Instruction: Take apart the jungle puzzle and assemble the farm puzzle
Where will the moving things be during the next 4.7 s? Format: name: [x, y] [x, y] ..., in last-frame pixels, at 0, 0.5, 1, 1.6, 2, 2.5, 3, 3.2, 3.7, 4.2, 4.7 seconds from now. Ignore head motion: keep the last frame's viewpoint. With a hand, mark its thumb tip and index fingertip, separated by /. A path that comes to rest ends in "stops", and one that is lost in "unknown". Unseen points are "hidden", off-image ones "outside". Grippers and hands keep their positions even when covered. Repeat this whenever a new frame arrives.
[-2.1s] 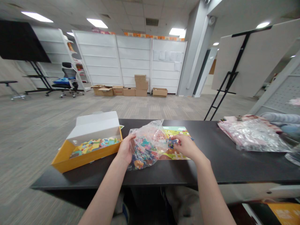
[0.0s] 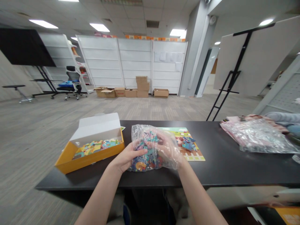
clear plastic puzzle bag: [155, 148] [154, 146] [155, 146] [152, 145] [148, 143] [145, 138] [145, 137] [145, 138] [150, 142] [149, 142] [153, 140]
heap of colorful jungle puzzle pieces: [148, 154] [153, 151] [154, 150] [154, 150] [153, 147] [150, 145] [150, 145] [150, 145] [150, 149] [150, 147] [153, 146]
left hand: [148, 151]/[149, 142] [149, 149]/[149, 138] [152, 147]/[151, 137] [151, 145]/[149, 139] [147, 144]/[145, 139] [142, 140]/[141, 134] [141, 140]/[141, 133] [142, 140]/[141, 134] [149, 143]/[147, 137] [149, 142]/[146, 136] [152, 141]/[150, 135]
right hand: [148, 144]/[146, 136] [159, 134]/[158, 134] [157, 140]/[157, 138] [159, 133]/[160, 133] [174, 129]/[175, 127] [165, 137]/[166, 133] [162, 142]/[163, 139] [164, 140]/[164, 139] [161, 149]/[159, 145] [154, 148]/[151, 138] [156, 145]/[155, 140]

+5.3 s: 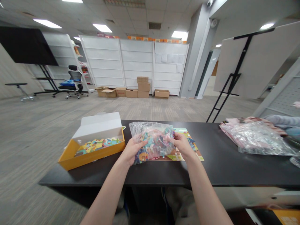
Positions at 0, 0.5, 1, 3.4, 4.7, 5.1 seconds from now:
clear plastic puzzle bag: [152, 141] [143, 135] [141, 134] [156, 143] [159, 144] [152, 137]
heap of colorful jungle puzzle pieces: [154, 146] [154, 146] [153, 146] [151, 151] [151, 152] [168, 139]
left hand: [150, 141]/[148, 137] [142, 134]/[138, 131] [142, 135]/[138, 131] [154, 138]/[156, 136] [145, 131]/[152, 134] [137, 128]/[142, 131]
right hand: [166, 137]/[165, 137] [166, 141]/[167, 143] [167, 141]/[171, 144] [159, 145]/[157, 142] [150, 153]/[145, 144] [171, 136]/[172, 136]

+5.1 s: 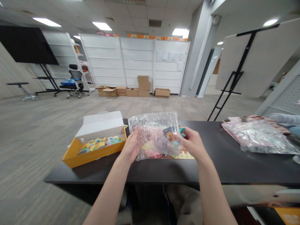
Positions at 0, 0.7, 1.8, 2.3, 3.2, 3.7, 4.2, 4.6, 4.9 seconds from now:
clear plastic puzzle bag: [155, 135] [147, 127] [170, 124] [253, 131] [253, 135] [251, 138] stops
heap of colorful jungle puzzle pieces: [170, 137] [167, 149] [168, 145] stops
left hand: [139, 127]/[144, 129] [128, 126]/[136, 126] [153, 128]/[151, 126] [151, 128]/[150, 126] [157, 141]/[155, 135] [160, 152]/[156, 143] [158, 156]/[154, 143] stops
right hand: [174, 134]/[174, 134] [173, 140]/[173, 136] [195, 128]/[190, 132] [279, 146]/[273, 145] [231, 145]/[227, 141] [207, 135]/[205, 136] [198, 142]/[196, 142] [198, 139]/[199, 138] [195, 141]/[196, 140]

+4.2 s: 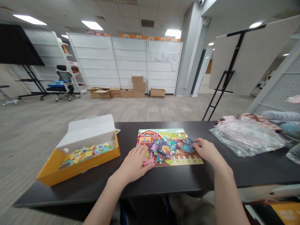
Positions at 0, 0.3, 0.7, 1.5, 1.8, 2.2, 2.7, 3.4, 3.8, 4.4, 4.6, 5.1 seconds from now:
heap of colorful jungle puzzle pieces: [164, 149] [164, 149] [164, 149] [164, 149] [164, 149] [164, 149] [164, 149] [170, 150] [168, 150] [159, 151] stops
dark blue corner puzzle piece: hidden [193, 142] [190, 140] [191, 132] [182, 130] stops
left hand: [154, 163]/[149, 148] [152, 164]/[148, 149] [152, 165]/[148, 148] [156, 159]/[151, 145] [157, 155]/[151, 146] [154, 148]/[149, 147] [154, 147]/[152, 146] [167, 154]/[165, 143] [161, 155]/[163, 142] [147, 149]/[148, 138] [142, 150]/[143, 141] [149, 153]/[151, 144]
right hand: [194, 144]/[193, 143] [195, 141]/[195, 139] [191, 142]/[192, 141] [191, 130]/[190, 130] [184, 129]/[184, 129] [180, 132]/[181, 131] [178, 132]/[180, 130] [182, 123]/[181, 123] [171, 135]/[170, 136] [168, 158]/[165, 148] [168, 157]/[166, 149] [167, 161]/[163, 149]

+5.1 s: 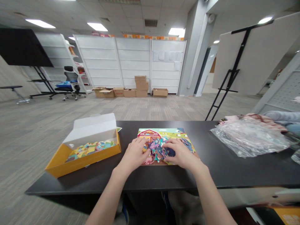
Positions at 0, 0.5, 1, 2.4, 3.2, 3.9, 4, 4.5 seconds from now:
heap of colorful jungle puzzle pieces: [157, 149] [164, 150] stops
joined dark teal puzzle pieces: hidden hidden [179, 151] [202, 143] [214, 144] stops
left hand: [149, 150]/[151, 143] [162, 158]/[163, 150] [156, 158]/[158, 150] [154, 156]/[155, 150] [155, 156]/[155, 149] [155, 155]/[155, 150] [155, 155]/[155, 150] [155, 153]/[154, 148]
right hand: [166, 160]/[162, 148] [172, 156]/[168, 150] [178, 158]/[175, 150] [202, 146]/[202, 141] [200, 151]/[193, 146] [187, 155]/[183, 147] [190, 154]/[185, 148] [199, 147]/[194, 144]

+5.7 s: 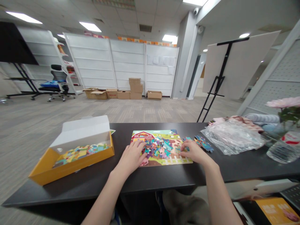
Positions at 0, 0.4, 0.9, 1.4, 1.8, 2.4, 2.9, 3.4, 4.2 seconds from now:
joined dark teal puzzle pieces: [204, 144] [204, 144] [204, 144] [204, 144] [204, 144] [204, 144] [204, 144] [204, 144] [199, 141]
teal jungle puzzle piece: hidden hidden [167, 145] [165, 145] [179, 153] [184, 153] [186, 155] [187, 154] [193, 150]
left hand: [145, 152]/[147, 145] [150, 152]/[151, 145] [165, 151]/[165, 145] [162, 146]/[161, 143] [162, 150]/[164, 148] [158, 150]/[159, 150] [152, 150]/[154, 150] [149, 150]/[151, 150] [150, 149]/[148, 141]
right hand: [180, 153]/[181, 151] [181, 154]/[183, 150] [170, 149]/[169, 148] [168, 141]/[167, 141] [180, 153]/[181, 152] [184, 160]/[183, 153] [190, 163]/[184, 154] [190, 164]/[184, 154] [198, 137]/[198, 139]

